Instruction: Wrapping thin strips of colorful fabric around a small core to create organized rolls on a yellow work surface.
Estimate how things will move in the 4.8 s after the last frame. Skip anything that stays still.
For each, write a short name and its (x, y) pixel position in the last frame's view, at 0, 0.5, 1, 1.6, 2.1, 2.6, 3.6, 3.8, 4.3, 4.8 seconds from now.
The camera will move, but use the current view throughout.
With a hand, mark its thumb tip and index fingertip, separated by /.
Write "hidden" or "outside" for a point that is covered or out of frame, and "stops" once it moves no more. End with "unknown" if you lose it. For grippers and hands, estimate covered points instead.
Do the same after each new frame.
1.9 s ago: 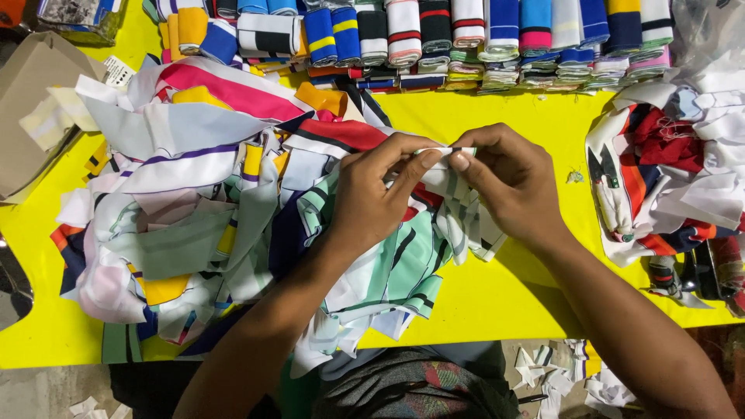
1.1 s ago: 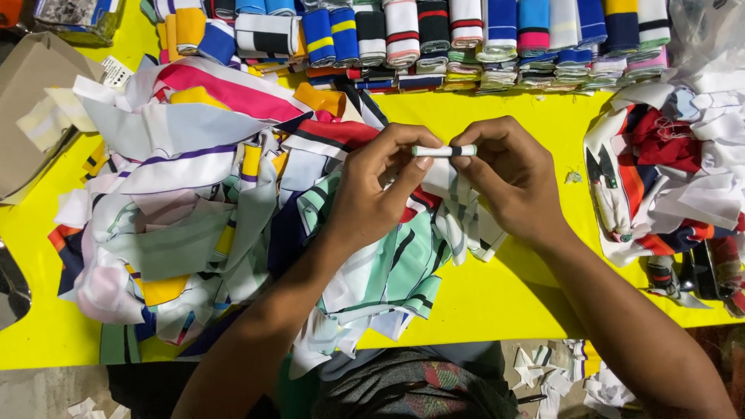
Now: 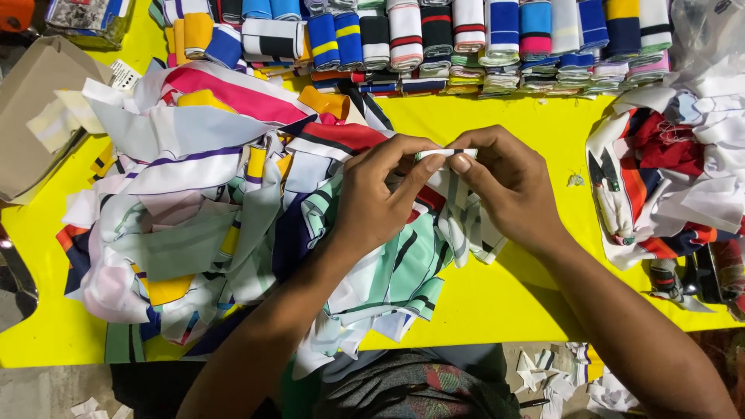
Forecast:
left hand: (434, 162)/(437, 149) (436, 163)/(438, 147) (420, 162)/(437, 155) (448, 176)/(441, 132) (440, 166)/(436, 144) (434, 162)/(441, 146) (434, 163)/(435, 139) (432, 161)/(435, 142) (412, 155)/(435, 145) (438, 165)/(440, 137)
right hand: (458, 159)/(448, 146) (459, 160)/(456, 142) (469, 166)/(454, 150) (461, 156)/(448, 143) (464, 153)/(452, 140) (465, 157)/(459, 134) (467, 158)/(455, 139) (463, 159)/(454, 137) (466, 161)/(451, 148) (462, 161)/(450, 140)

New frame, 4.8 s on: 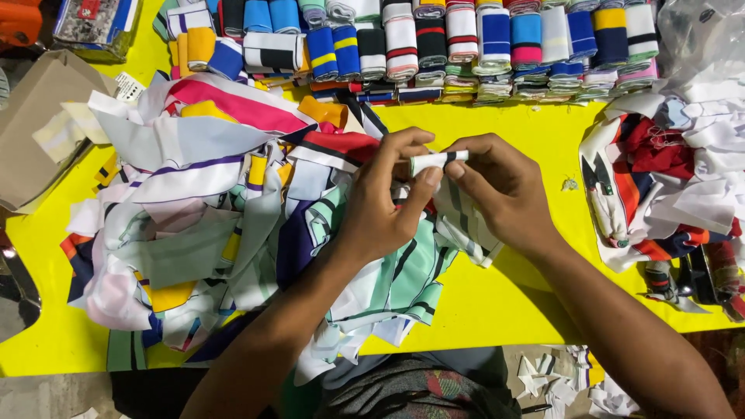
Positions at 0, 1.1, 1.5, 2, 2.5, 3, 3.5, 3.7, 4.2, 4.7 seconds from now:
white fabric strip with black stripe: (439, 162) (440, 174) (439, 162) (442, 159) (445, 159) (442, 162) (456, 153) (485, 131) (527, 80) (469, 127)
left hand: (432, 172)/(433, 146) (426, 176)/(435, 161) (431, 170)/(433, 139) (437, 173)/(437, 152) (424, 168)/(434, 149) (427, 165)/(429, 154) (453, 206)/(444, 193) (463, 231)/(447, 218) (483, 213)/(438, 208) (440, 192)/(417, 102)
right hand: (456, 168)/(444, 148) (464, 174)/(452, 155) (453, 169)/(442, 146) (457, 168)/(447, 150) (461, 160)/(450, 140) (464, 170)/(453, 139) (469, 158)/(468, 137) (512, 133)/(520, 113) (561, 75)/(592, 46) (487, 131)/(485, 111)

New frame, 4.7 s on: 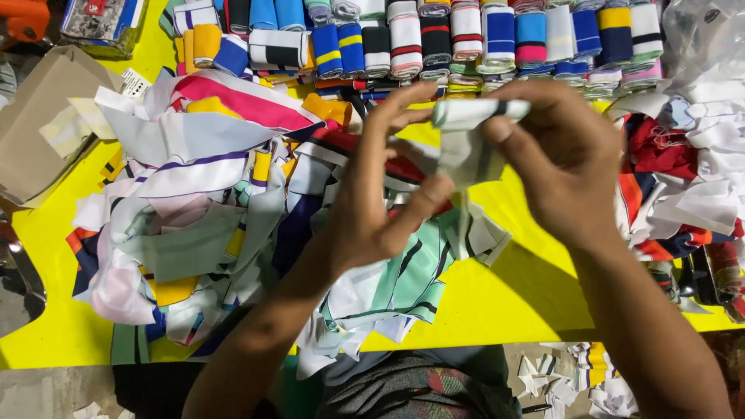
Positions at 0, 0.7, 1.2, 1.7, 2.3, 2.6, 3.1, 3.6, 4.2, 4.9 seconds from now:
white fabric strip with black stripe: (474, 122) (448, 151) (448, 164) (441, 158) (440, 153) (443, 155) (434, 161) (441, 158) (444, 167) (434, 157)
left hand: (445, 186)/(423, 96) (429, 161)/(427, 139) (418, 176)/(428, 154) (438, 171)/(426, 136) (434, 161)/(435, 142) (428, 165)/(432, 147) (428, 160)/(426, 135) (437, 166)/(435, 147) (418, 172)/(435, 152) (431, 167)/(431, 146)
right hand: (492, 126)/(490, 106) (463, 157)/(456, 137) (474, 163)/(458, 145) (462, 158)/(451, 136) (460, 167)/(449, 141) (460, 159)/(457, 135) (458, 162)/(450, 145) (452, 165)/(446, 140) (457, 164)/(449, 146) (453, 162)/(451, 130)

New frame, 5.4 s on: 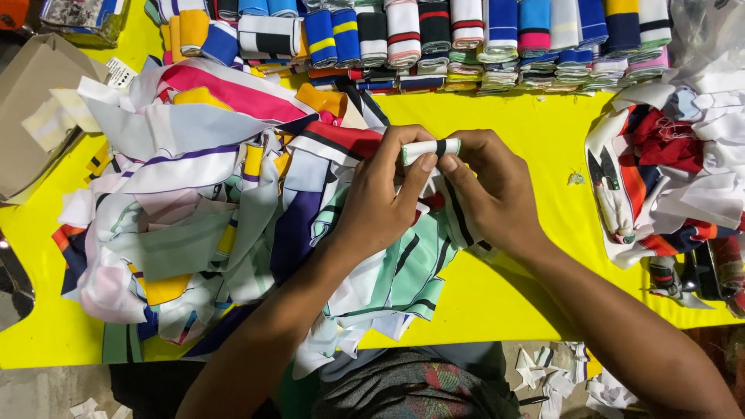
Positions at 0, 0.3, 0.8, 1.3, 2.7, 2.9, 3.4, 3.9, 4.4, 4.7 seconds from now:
white fabric strip with black stripe: (431, 150) (441, 157) (440, 164) (442, 153) (499, 94) (456, 144) (447, 151) (446, 162) (444, 154) (441, 156)
left hand: (427, 158)/(430, 142) (437, 168)/(437, 147) (434, 171)/(441, 150) (437, 164)/(436, 135) (455, 220)/(452, 128) (438, 177)/(436, 125) (434, 167)/(436, 138) (437, 174)/(439, 149) (433, 169)/(434, 147) (446, 172)/(438, 142)
right hand: (452, 165)/(444, 140) (455, 167)/(455, 139) (469, 163)/(459, 147) (457, 164)/(451, 141) (535, 95)/(544, 74) (477, 149)/(474, 128) (466, 158)/(460, 133) (465, 168)/(463, 148) (458, 165)/(454, 139) (458, 165)/(448, 143)

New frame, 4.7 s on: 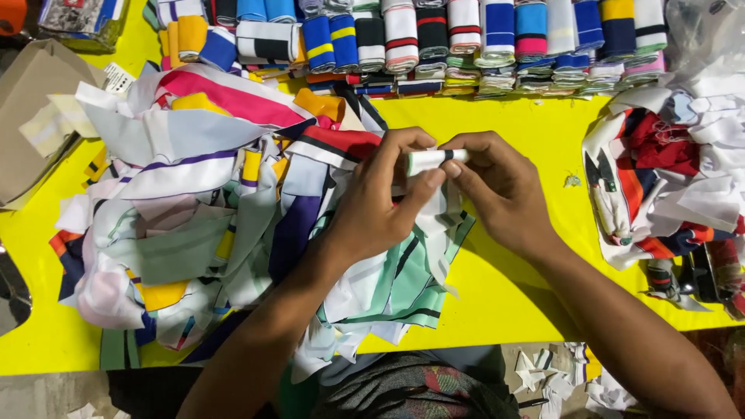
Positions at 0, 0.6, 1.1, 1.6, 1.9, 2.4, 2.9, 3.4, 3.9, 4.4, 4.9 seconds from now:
left hand: (442, 176)/(434, 146) (426, 167)/(426, 149) (421, 172)/(429, 151) (426, 168)/(424, 155) (432, 176)/(428, 158) (429, 164)/(428, 147) (416, 172)/(424, 149) (435, 171)/(430, 144) (429, 166)/(426, 150) (427, 165)/(433, 148) (428, 164)/(429, 133)

